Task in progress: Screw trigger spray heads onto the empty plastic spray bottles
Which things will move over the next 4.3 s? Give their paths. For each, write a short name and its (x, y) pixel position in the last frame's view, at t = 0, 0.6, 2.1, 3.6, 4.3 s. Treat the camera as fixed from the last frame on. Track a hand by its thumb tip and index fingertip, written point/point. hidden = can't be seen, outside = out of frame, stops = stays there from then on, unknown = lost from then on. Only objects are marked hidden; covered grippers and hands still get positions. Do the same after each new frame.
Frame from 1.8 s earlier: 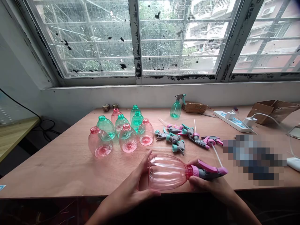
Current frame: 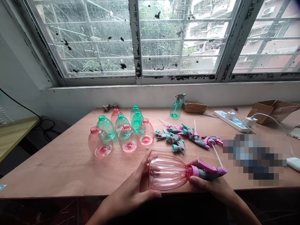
left hand: (158, 196)/(150, 151) (158, 195)/(149, 151) (159, 194)/(150, 150) (157, 182)/(152, 152) (157, 186)/(152, 150)
right hand: (188, 176)/(185, 170) (188, 176)/(185, 168) (190, 176)/(187, 176) (190, 170)/(188, 174) (192, 164)/(190, 178)

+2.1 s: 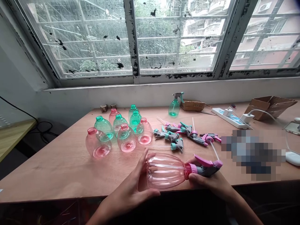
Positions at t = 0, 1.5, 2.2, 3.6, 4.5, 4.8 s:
pink and grey trigger spray head: (205, 167) (209, 162) (206, 161) (206, 163) stops
left hand: (157, 192)/(148, 149) (156, 181)/(150, 151) (156, 184)/(150, 149) (157, 185)/(149, 148) (159, 190)/(153, 152) (161, 195)/(155, 155)
right hand: (188, 174)/(186, 174) (188, 168)/(187, 172) (190, 162)/(188, 176) (191, 164)/(189, 173) (190, 166)/(189, 173) (189, 163)/(189, 174)

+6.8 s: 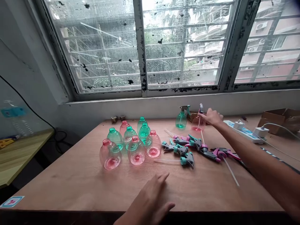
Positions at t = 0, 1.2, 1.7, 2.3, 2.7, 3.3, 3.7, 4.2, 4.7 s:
pink plastic bottle: (136, 151) (145, 161) (157, 170) (171, 179) (171, 180) (173, 183) (174, 185) (175, 175) (177, 180)
pink and grey trigger spray head: (225, 154) hidden (216, 165) (204, 178) (206, 179) (208, 181) (210, 182) (211, 181) (213, 178)
left hand: (169, 204)/(171, 175) (144, 169)/(141, 149) (151, 183)/(152, 156) (169, 201)/(158, 158) (167, 193)/(161, 162) (170, 207)/(162, 162) (170, 209)/(162, 163) (169, 193)/(161, 159) (170, 202)/(163, 162)

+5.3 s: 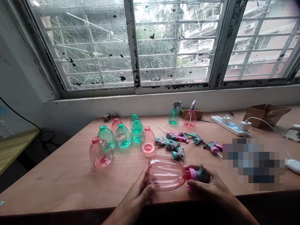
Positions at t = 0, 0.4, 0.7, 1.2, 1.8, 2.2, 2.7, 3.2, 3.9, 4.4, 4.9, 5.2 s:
pink plastic bottle: (166, 174) (168, 172) (168, 174) (167, 176) (166, 176) (167, 177) (165, 176) (165, 176) (166, 177) (166, 178) (167, 180) (167, 182)
left hand: (156, 185)/(156, 161) (157, 192)/(152, 161) (156, 191)/(155, 164) (156, 196)/(151, 161) (157, 199)/(149, 157) (158, 200)/(150, 158) (156, 182)/(159, 169) (158, 199)/(150, 157) (159, 200)/(154, 159) (156, 201)/(151, 159) (155, 203)/(150, 160) (157, 214)/(151, 163)
right hand: (187, 181)/(184, 170) (188, 174)/(185, 166) (188, 175)/(185, 167) (186, 178)/(183, 170) (186, 179)/(183, 172) (186, 179)/(183, 172) (186, 183)/(182, 169) (186, 178)/(184, 169) (186, 179)/(183, 171) (186, 179)/(184, 173) (187, 181)/(185, 173) (188, 181)/(185, 173)

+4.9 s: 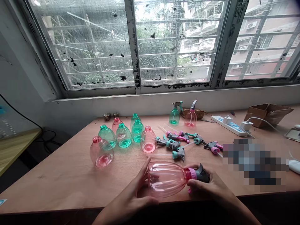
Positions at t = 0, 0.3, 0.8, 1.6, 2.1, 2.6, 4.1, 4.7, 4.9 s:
left hand: (156, 203)/(150, 160) (157, 213)/(151, 163) (156, 206)/(153, 162) (156, 209)/(150, 162) (156, 209)/(152, 163) (157, 216)/(152, 163) (158, 211)/(149, 160) (157, 197)/(152, 158) (156, 191)/(150, 157)

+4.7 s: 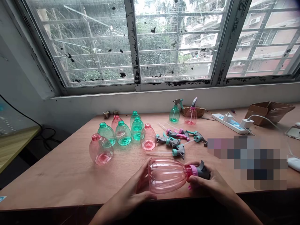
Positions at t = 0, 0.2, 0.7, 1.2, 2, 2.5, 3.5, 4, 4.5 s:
left hand: (156, 194)/(152, 156) (155, 189)/(149, 154) (155, 193)/(151, 156) (159, 203)/(156, 162) (156, 200)/(154, 161) (155, 198)/(149, 156) (156, 193)/(154, 159) (156, 197)/(151, 158) (155, 198)/(151, 157)

